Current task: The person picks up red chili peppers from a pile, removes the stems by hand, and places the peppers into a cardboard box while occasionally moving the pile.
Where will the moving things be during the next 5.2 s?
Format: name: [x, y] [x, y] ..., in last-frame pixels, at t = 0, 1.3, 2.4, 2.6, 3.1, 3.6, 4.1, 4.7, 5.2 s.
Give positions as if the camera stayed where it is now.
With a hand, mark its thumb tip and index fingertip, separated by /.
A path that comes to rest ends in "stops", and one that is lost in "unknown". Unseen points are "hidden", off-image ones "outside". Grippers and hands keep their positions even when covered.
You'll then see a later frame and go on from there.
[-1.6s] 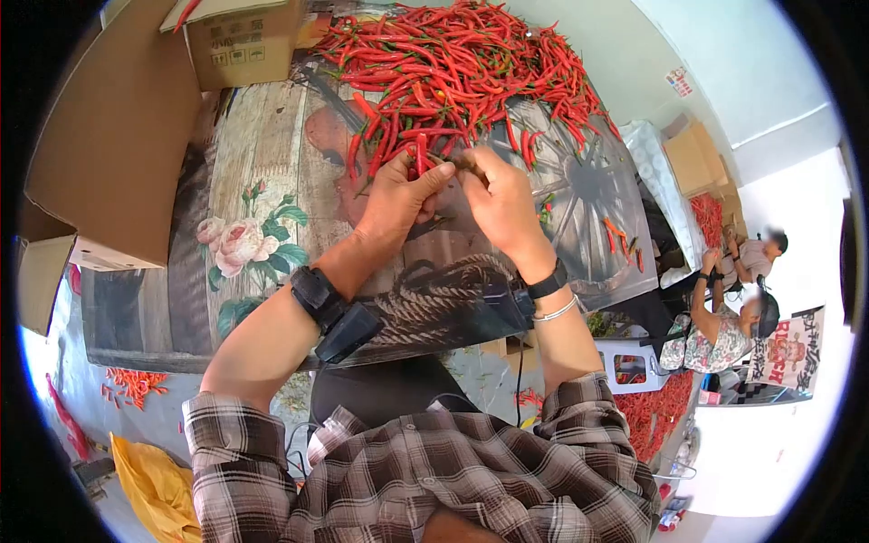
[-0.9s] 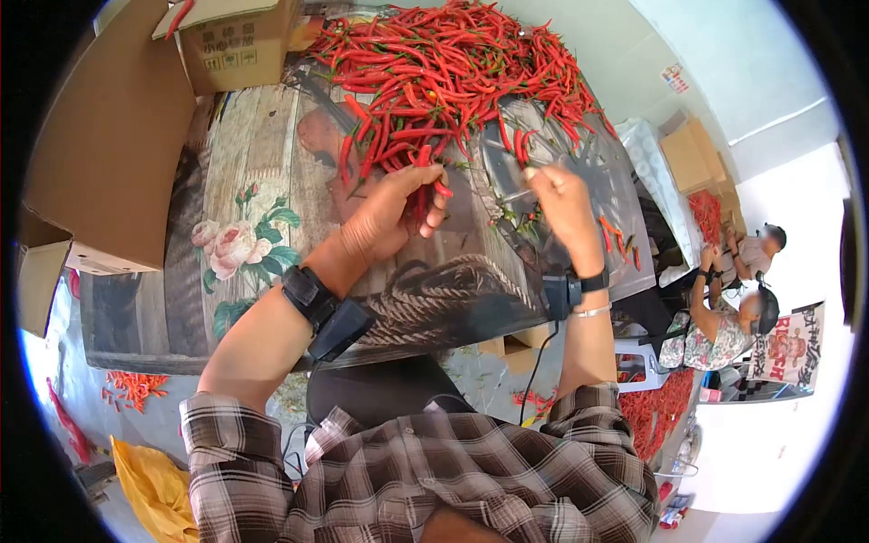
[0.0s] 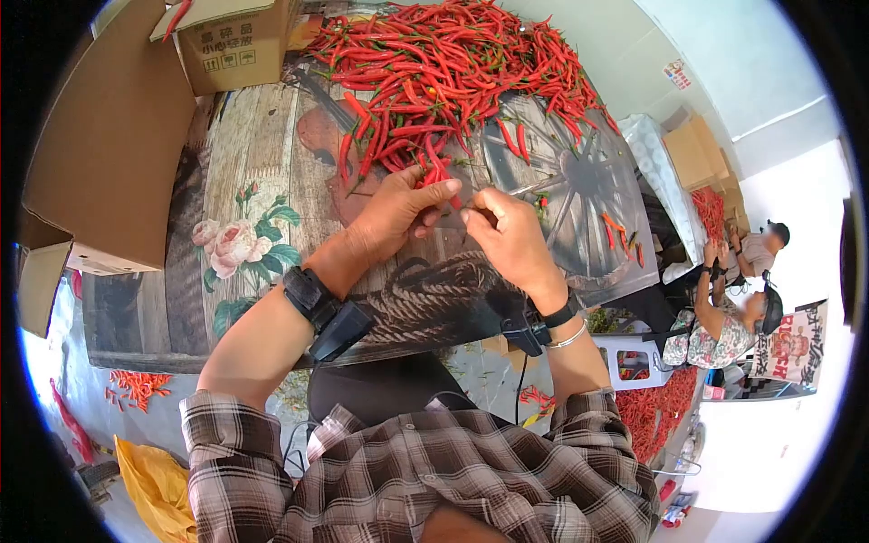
bunch of red chili peppers: [436, 178] [425, 190] [435, 183] [423, 173] [434, 187] [416, 187] [424, 183] [433, 198] outside
red chili pepper: [521, 141] [524, 137] [445, 187] [433, 172] [448, 193] hidden hidden hidden hidden
red chili pepper: [506, 137] [506, 137] [506, 137] [506, 137] [506, 137] [506, 137] [489, 154] [429, 211] outside
left hand: [456, 184]/[455, 182] [433, 158]/[447, 180] [465, 194]/[457, 190] [454, 181]/[447, 180] [441, 173]/[440, 190] [432, 160]/[436, 180] [452, 174]/[449, 178] [454, 183]/[455, 191] outside
right hand: [471, 216]/[479, 213] [529, 167]/[530, 162] [469, 209]/[478, 215] [473, 199]/[480, 197] [470, 225]/[469, 220] [533, 135]/[540, 138] [501, 136]/[496, 137] [484, 171]/[484, 166] [580, 243]/[577, 222]

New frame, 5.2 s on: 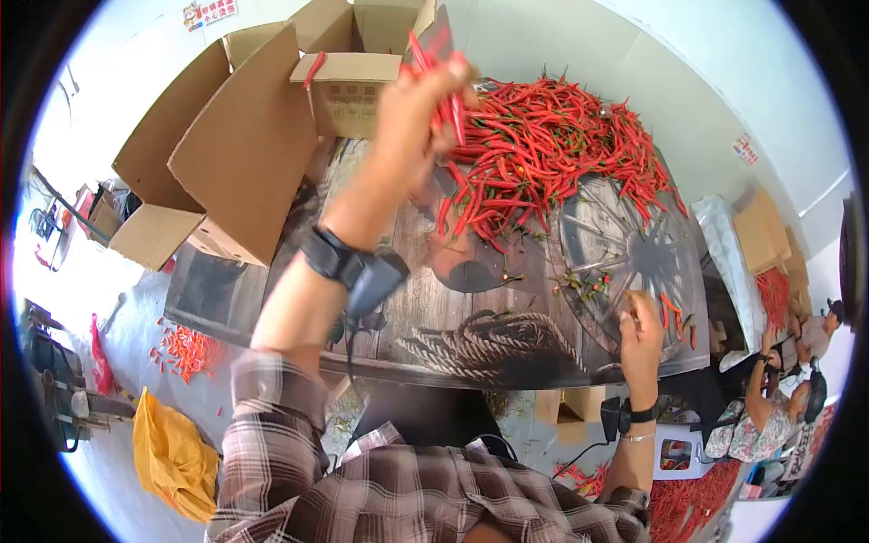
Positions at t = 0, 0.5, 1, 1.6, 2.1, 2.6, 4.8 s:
clump of green chili stems: [585, 286] [585, 286] [585, 286] [579, 282] [543, 285] [575, 380] hidden
left hand: [461, 71]/[470, 80] [346, 32]/[328, 2] [324, 37]/[322, 30] [513, 221]/[521, 194] [520, 313]/[534, 271] [548, 419]/[575, 390] [480, 352]/[469, 360]
right hand: [628, 315]/[628, 296] [625, 335]/[622, 328] [631, 339]/[629, 331] [583, 288]/[594, 264] [558, 298]/[556, 277] [582, 402]/[581, 392] unknown

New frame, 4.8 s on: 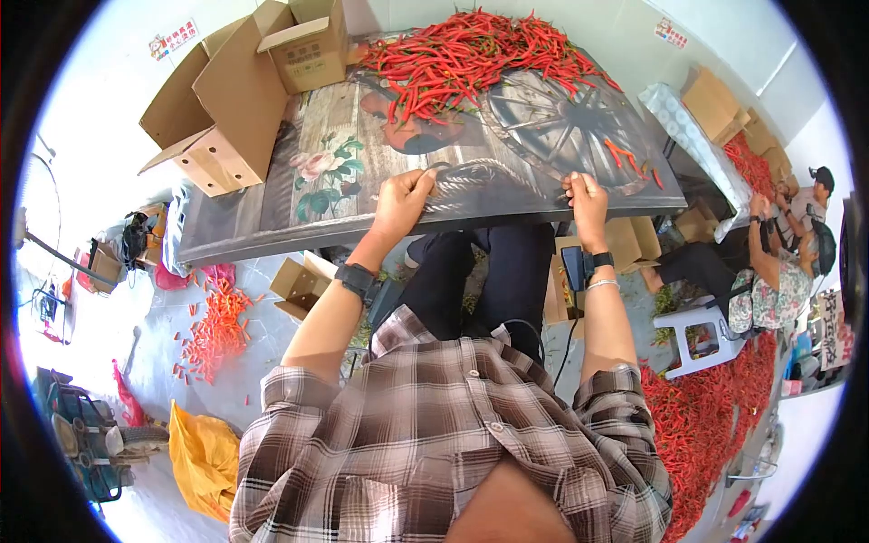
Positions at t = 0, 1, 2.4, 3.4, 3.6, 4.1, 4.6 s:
bunch of red chili peppers: hidden hidden [391, 105] [413, 105] [414, 110] [391, 89] [399, 113]
left hand: [433, 175]/[430, 193] [401, 129]/[398, 122] [411, 108]/[410, 113] [419, 110]/[419, 118] [418, 120]/[416, 124] [397, 93]/[400, 101] [415, 102]/[409, 101]

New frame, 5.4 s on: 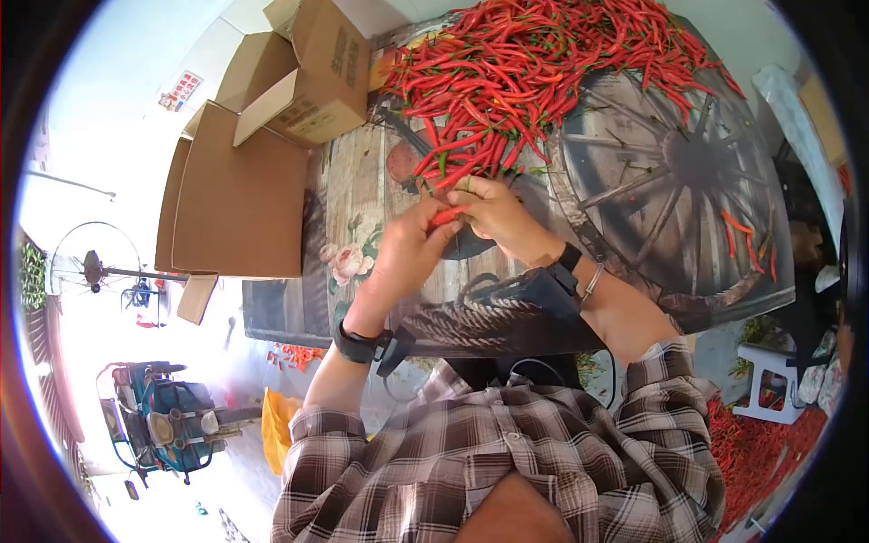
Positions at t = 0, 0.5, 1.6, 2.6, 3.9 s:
bunch of red chili peppers: [444, 216] [426, 206] [429, 224] [427, 215] hidden
left hand: [456, 224]/[450, 212] [439, 211]/[439, 213] [438, 227]/[438, 213] [442, 218]/[445, 212] [326, 85]/[312, 65]
right hand: [453, 192]/[442, 198] [448, 204]/[442, 205] [451, 215]/[449, 222] [451, 216]/[448, 219] [442, 232]/[444, 234]

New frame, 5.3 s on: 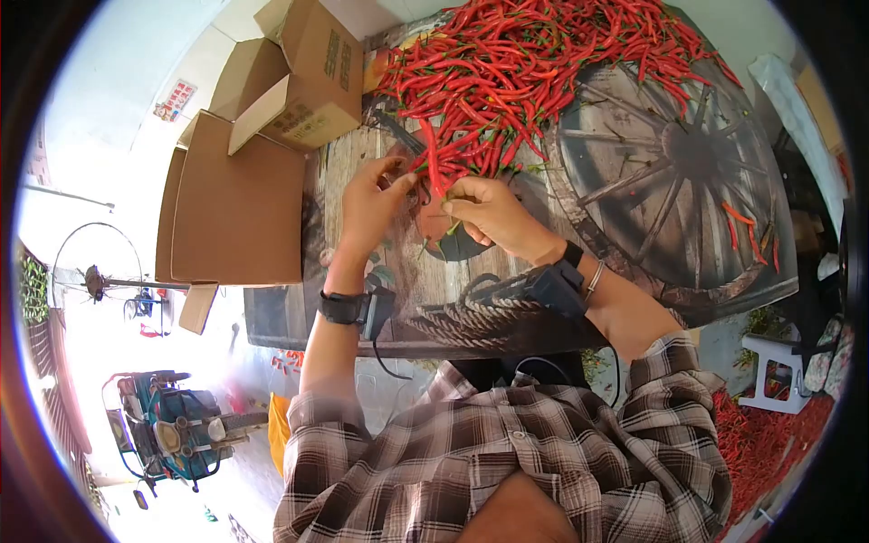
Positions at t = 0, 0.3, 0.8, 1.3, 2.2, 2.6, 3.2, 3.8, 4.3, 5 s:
green chili pepper: [415, 162] [417, 158] [622, 212] [724, 296] stops
bunch of red chili peppers: [434, 166] [447, 160] [447, 172] [431, 173] [399, 153] [407, 173] [415, 192] [395, 176] [419, 166] [419, 204]
left hand: [407, 175]/[404, 166] [403, 175]/[397, 169] [437, 127]/[434, 119] [436, 173]/[430, 175] [402, 157]/[388, 160] [406, 173]/[410, 181] [433, 198]/[434, 202] [410, 181]/[401, 177] [435, 180]/[427, 192] [435, 208]/[426, 210]
right hand: [448, 207]/[452, 214] [451, 205]/[453, 209] [451, 202]/[453, 209] [448, 210]/[452, 217] [448, 215]/[432, 212] [443, 204]/[443, 217] [441, 218]/[443, 229] [442, 230]/[441, 237] [439, 231]/[439, 238] [437, 224]/[436, 230]

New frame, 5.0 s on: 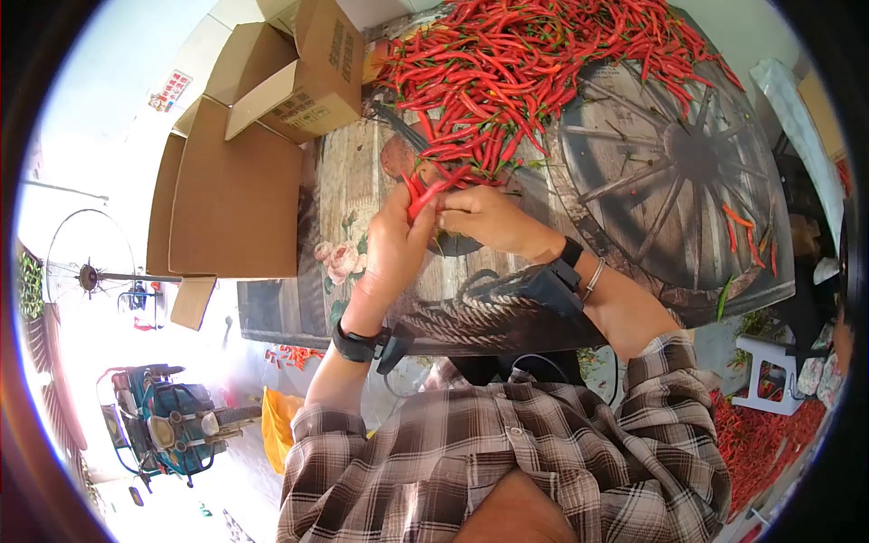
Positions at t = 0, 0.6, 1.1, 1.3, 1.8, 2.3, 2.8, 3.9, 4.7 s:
bunch of red chili peppers: [418, 198] [433, 160] [420, 164] [395, 168] [423, 182] [376, 183] [402, 187] [406, 204] [411, 195]
left hand: [434, 202]/[425, 204] [434, 166]/[435, 157] [431, 187]/[431, 165] [418, 188]/[416, 169] [446, 201]/[445, 186] [396, 175]/[405, 183] [427, 188]/[430, 186] [416, 206]/[414, 180] [433, 195]/[439, 203]
right hand: [436, 219]/[434, 224] [447, 242]/[438, 240] [444, 237]/[441, 237] [440, 226]/[447, 238] [443, 199]/[440, 204] [468, 163]/[456, 175] [452, 189]/[442, 193] [453, 188]/[451, 198] [456, 172]/[445, 177]

